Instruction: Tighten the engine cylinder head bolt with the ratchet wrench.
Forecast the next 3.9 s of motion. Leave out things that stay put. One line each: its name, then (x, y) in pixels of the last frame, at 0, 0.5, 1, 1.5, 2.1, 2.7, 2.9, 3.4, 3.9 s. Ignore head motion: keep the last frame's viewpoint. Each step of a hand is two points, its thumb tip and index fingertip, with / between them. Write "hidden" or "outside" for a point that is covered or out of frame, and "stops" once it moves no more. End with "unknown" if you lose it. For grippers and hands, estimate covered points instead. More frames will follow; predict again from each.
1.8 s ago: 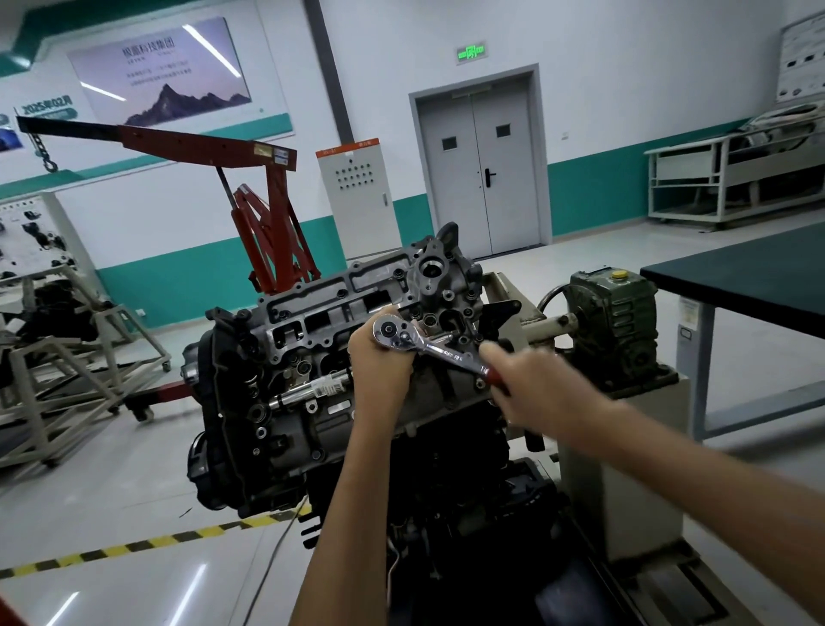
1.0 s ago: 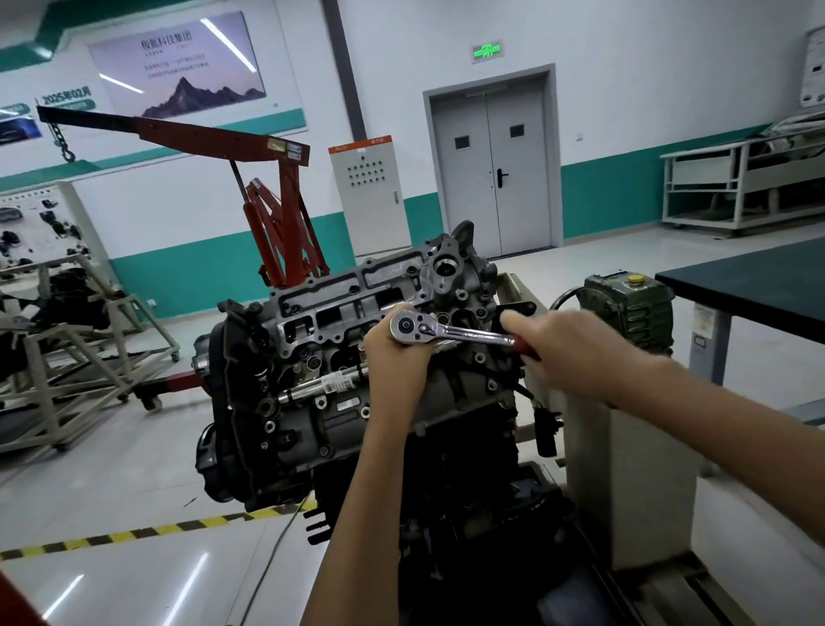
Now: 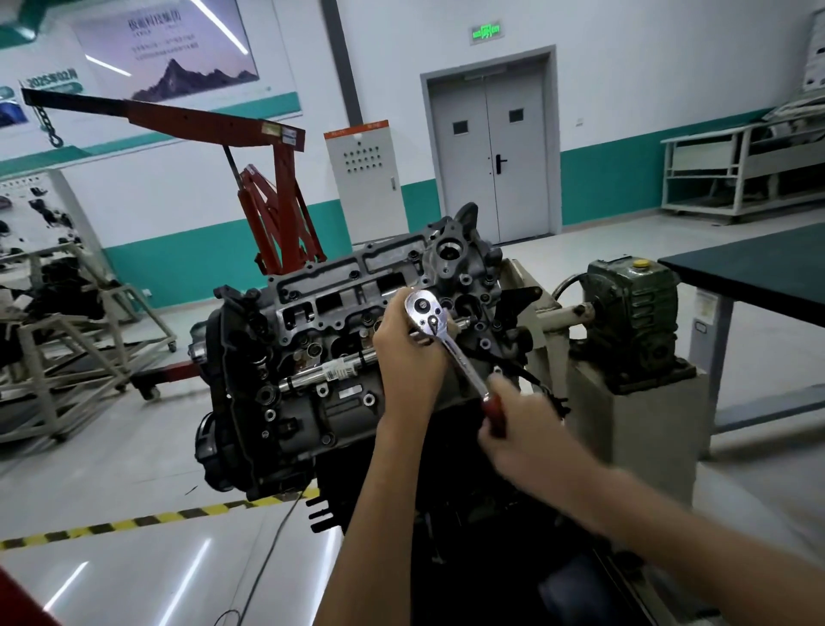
chrome ratchet wrench with red grip: (464, 364) (481, 324) (456, 369) (451, 375) (476, 349) (481, 323) (464, 362) (479, 320) (439, 379)
left hand: (446, 317)/(436, 317) (437, 317)/(422, 332) (440, 300)/(419, 325) (444, 316)/(434, 322) (440, 323)/(432, 320) (439, 305)/(421, 332) (446, 311)/(432, 319) (438, 295)/(421, 326) (439, 296)/(427, 316)
right hand: (483, 423)/(485, 406) (525, 339)/(527, 327) (481, 424)/(475, 403) (449, 440)/(449, 414) (506, 388)/(503, 374) (526, 342)/(521, 332) (480, 416)/(480, 396) (530, 329)/(524, 322) (453, 440)/(451, 423)

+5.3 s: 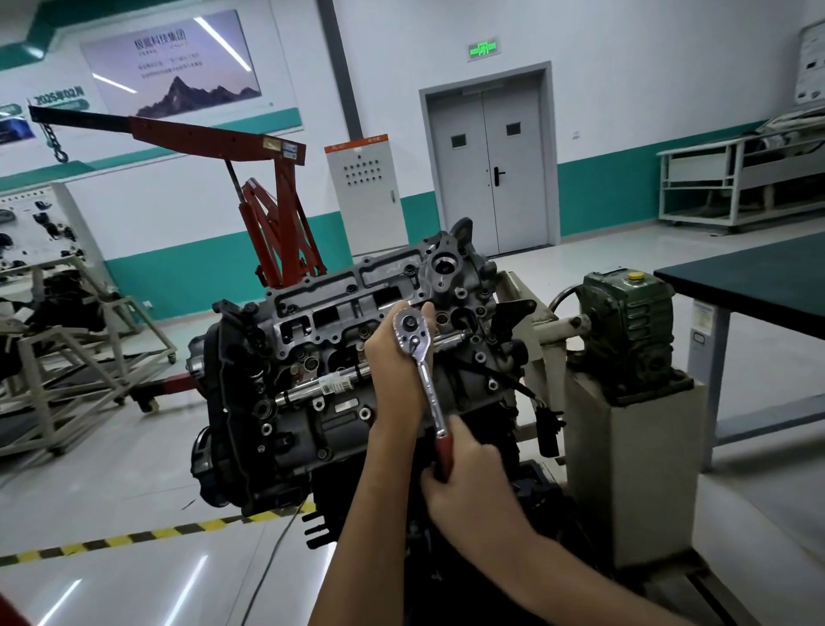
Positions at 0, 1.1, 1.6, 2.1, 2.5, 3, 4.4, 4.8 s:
chrome ratchet wrench with red grip: (429, 392) (468, 361) (427, 393) (469, 343) (436, 393) (457, 373) (468, 342) (448, 388)
left hand: (426, 306)/(416, 338) (434, 316)/(417, 343) (438, 315)/(420, 339) (427, 328)/(414, 348) (426, 317)/(416, 340) (436, 325)/(426, 335) (426, 329)/(418, 341) (431, 319)/(419, 340)
right hand: (422, 467)/(421, 446) (508, 397)/(498, 384) (425, 468)/(421, 443) (519, 357)/(511, 347) (446, 458)/(444, 438) (475, 427)/(468, 404) (515, 368)/(504, 355) (473, 438)/(466, 419)

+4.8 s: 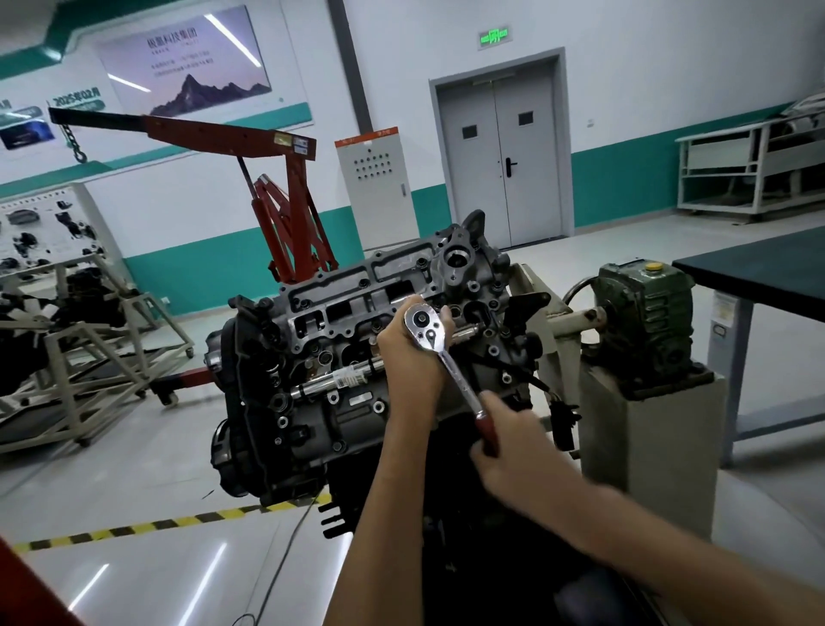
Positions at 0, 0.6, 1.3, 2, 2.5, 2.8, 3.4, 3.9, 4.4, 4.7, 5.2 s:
chrome ratchet wrench with red grip: (460, 381) (443, 385) (448, 381) (468, 372) (484, 325) (453, 380) (481, 348) (477, 351) (437, 388) (484, 333) (438, 384)
right hand: (485, 431)/(479, 412) (440, 462)/(436, 444) (448, 461)/(446, 445) (479, 431)/(479, 410) (533, 333)/(528, 319) (457, 447)/(456, 427) (518, 390)/(510, 378) (524, 389)/(508, 374) (435, 465)/(427, 446) (537, 353)/(526, 344) (443, 462)/(440, 447)

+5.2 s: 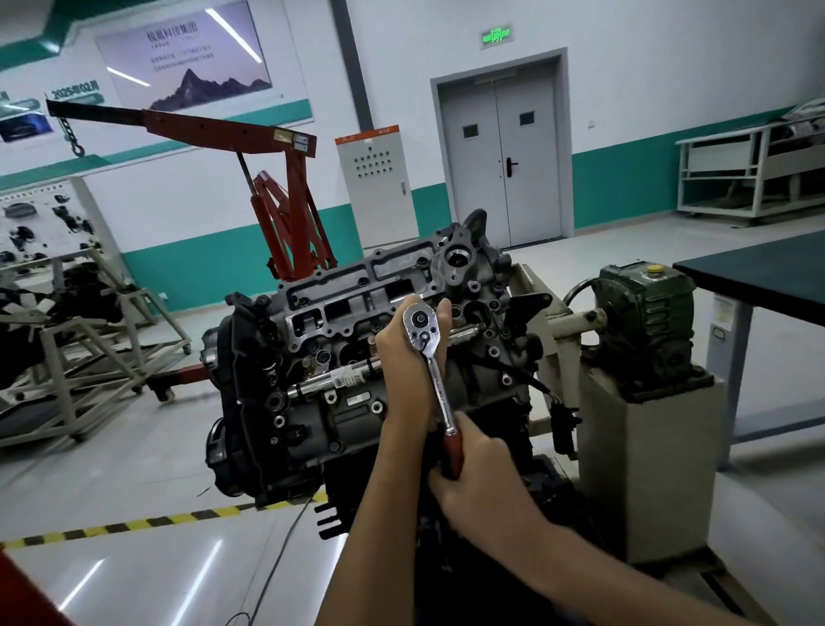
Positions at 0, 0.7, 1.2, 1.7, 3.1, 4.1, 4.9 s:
chrome ratchet wrench with red grip: (438, 386) (436, 387) (480, 343) (488, 338) (468, 375) (484, 339) (478, 364)
left hand: (445, 303)/(429, 332) (436, 305)/(427, 326) (437, 314)/(426, 336) (438, 321)/(427, 338) (440, 306)/(427, 331) (442, 318)/(427, 337) (443, 324)/(435, 333)
right hand: (442, 465)/(439, 450) (436, 464)/(435, 446) (523, 375)/(515, 361) (535, 360)/(528, 351) (492, 427)/(484, 410) (533, 360)/(523, 345) (509, 409)/(503, 390)

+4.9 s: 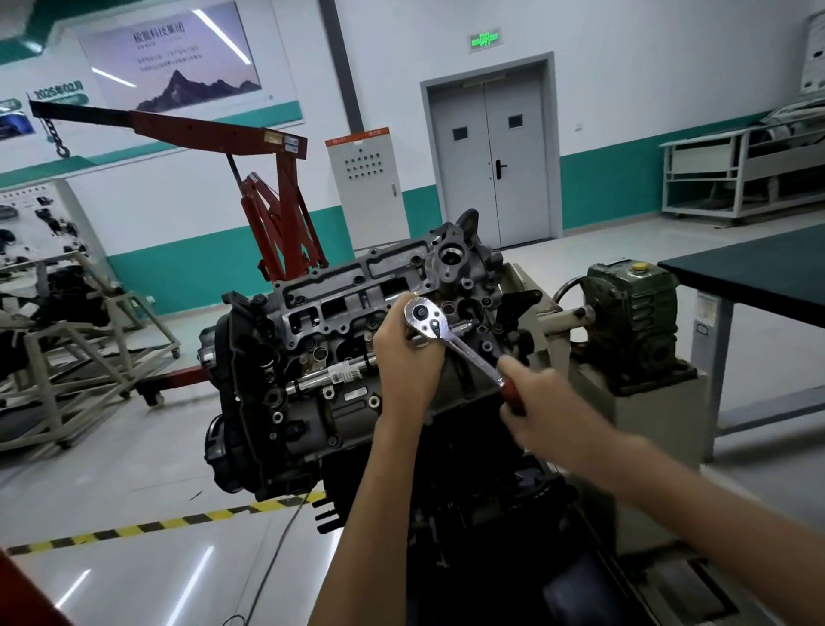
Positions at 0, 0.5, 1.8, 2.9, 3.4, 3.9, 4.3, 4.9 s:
chrome ratchet wrench with red grip: (473, 358) (484, 324) (455, 375) (479, 320) (470, 360) (444, 379) (485, 324) (458, 371)
right hand: (503, 401)/(497, 382) (527, 335)/(518, 323) (473, 435)/(467, 415) (529, 340)/(523, 325) (502, 405)/(496, 387) (443, 448)/(446, 426) (529, 338)/(525, 325) (488, 415)/(485, 397)

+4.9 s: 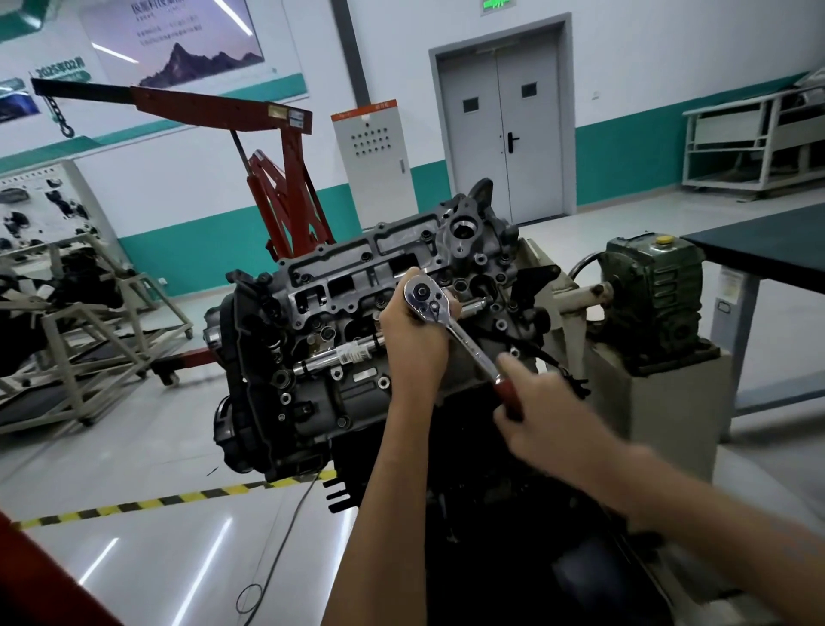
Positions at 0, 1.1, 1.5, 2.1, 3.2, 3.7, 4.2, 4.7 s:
chrome ratchet wrench with red grip: (472, 348) (496, 310) (476, 342) (443, 359) (496, 301) (486, 329) (440, 360) (491, 326)
left hand: (446, 296)/(434, 307) (446, 291)/(436, 308) (442, 291)/(438, 300) (443, 285)/(440, 284) (448, 299)/(443, 305) (440, 290)/(435, 306) (451, 281)/(439, 303) (449, 293)/(442, 306)
right hand: (504, 395)/(500, 376) (533, 332)/(539, 322) (501, 392)/(506, 385) (437, 432)/(439, 415) (545, 330)/(542, 317) (528, 366)/(518, 344) (436, 436)/(438, 411) (531, 359)/(525, 341)

